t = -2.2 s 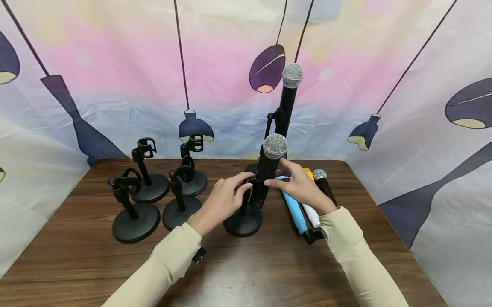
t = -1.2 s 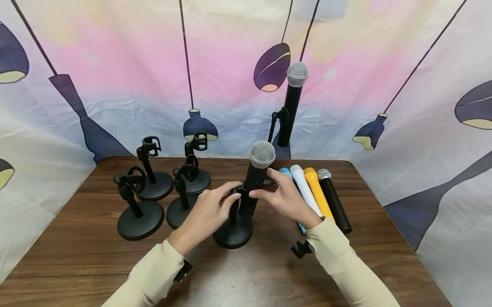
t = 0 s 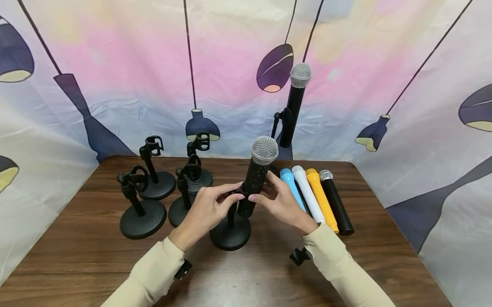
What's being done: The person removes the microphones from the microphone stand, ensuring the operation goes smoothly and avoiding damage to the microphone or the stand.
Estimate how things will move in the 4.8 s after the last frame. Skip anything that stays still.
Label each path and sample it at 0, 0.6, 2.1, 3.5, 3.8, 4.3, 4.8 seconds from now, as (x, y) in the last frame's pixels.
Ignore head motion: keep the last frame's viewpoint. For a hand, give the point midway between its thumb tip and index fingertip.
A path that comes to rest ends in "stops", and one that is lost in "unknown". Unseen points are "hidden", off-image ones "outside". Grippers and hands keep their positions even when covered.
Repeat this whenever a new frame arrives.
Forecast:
glittery black microphone with silver head: (256, 175) (257, 173) (269, 165) (295, 164) (294, 176) (293, 190) (291, 200)
short black microphone stand: (231, 219) (231, 219) (230, 220) (232, 219) (233, 213) (233, 197) (234, 186)
left hand: (237, 189) (237, 190) (237, 191) (232, 191) (232, 184) (232, 170) (233, 159)
right hand: (245, 183) (242, 183) (252, 180) (282, 175) (282, 189) (286, 200) (286, 207)

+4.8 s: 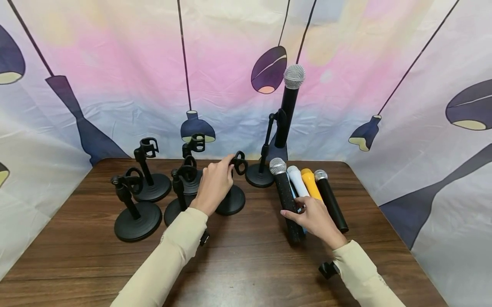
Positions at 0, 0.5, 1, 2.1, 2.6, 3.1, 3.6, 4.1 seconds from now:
glittery black microphone with silver head: (286, 200) (287, 205) (286, 208) stops
short black microphone stand: (230, 187) (231, 177) (230, 173) (226, 168) stops
left hand: (228, 159) (229, 151) (228, 146) (226, 182) (233, 202) (235, 205) (237, 210) (236, 214)
right hand: (282, 207) (286, 221) (285, 221) (270, 168) (261, 148) (256, 149) (254, 153) (253, 158)

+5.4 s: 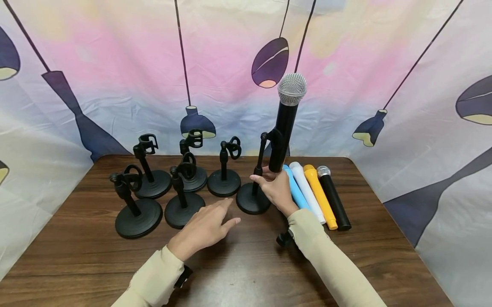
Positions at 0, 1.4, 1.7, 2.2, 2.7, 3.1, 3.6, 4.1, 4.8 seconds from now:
smooth black microphone with silver head: (284, 123) (253, 131) (251, 131) (253, 131) (253, 130) (253, 129) (255, 124) (260, 120) (271, 114)
black telescopic microphone stand: (258, 173) (230, 188) stops
left hand: (230, 208) (234, 145) stops
right hand: (248, 173) (222, 189) (223, 189) (241, 133) (241, 127) (241, 131) (246, 130) (249, 129) (254, 125)

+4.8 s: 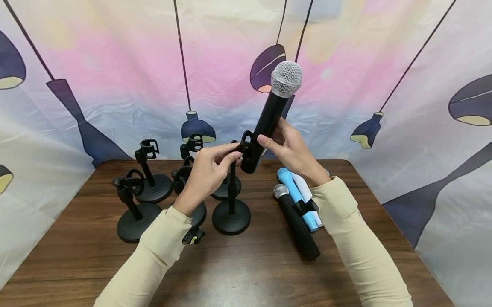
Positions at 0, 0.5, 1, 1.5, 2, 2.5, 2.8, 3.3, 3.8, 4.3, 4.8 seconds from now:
smooth black microphone with silver head: (269, 118) (273, 116) (278, 138) (273, 169) (271, 190) (268, 201) (267, 203) (265, 203) (255, 212) stops
left hand: (235, 147) (234, 148) (230, 148) (221, 167) (218, 192) (220, 201) (222, 201) (227, 199) (230, 203) stops
right hand: (253, 128) (257, 128) (264, 147) (266, 174) (263, 198) (262, 207) (260, 207) (259, 208) (234, 186) (221, 189) (221, 191)

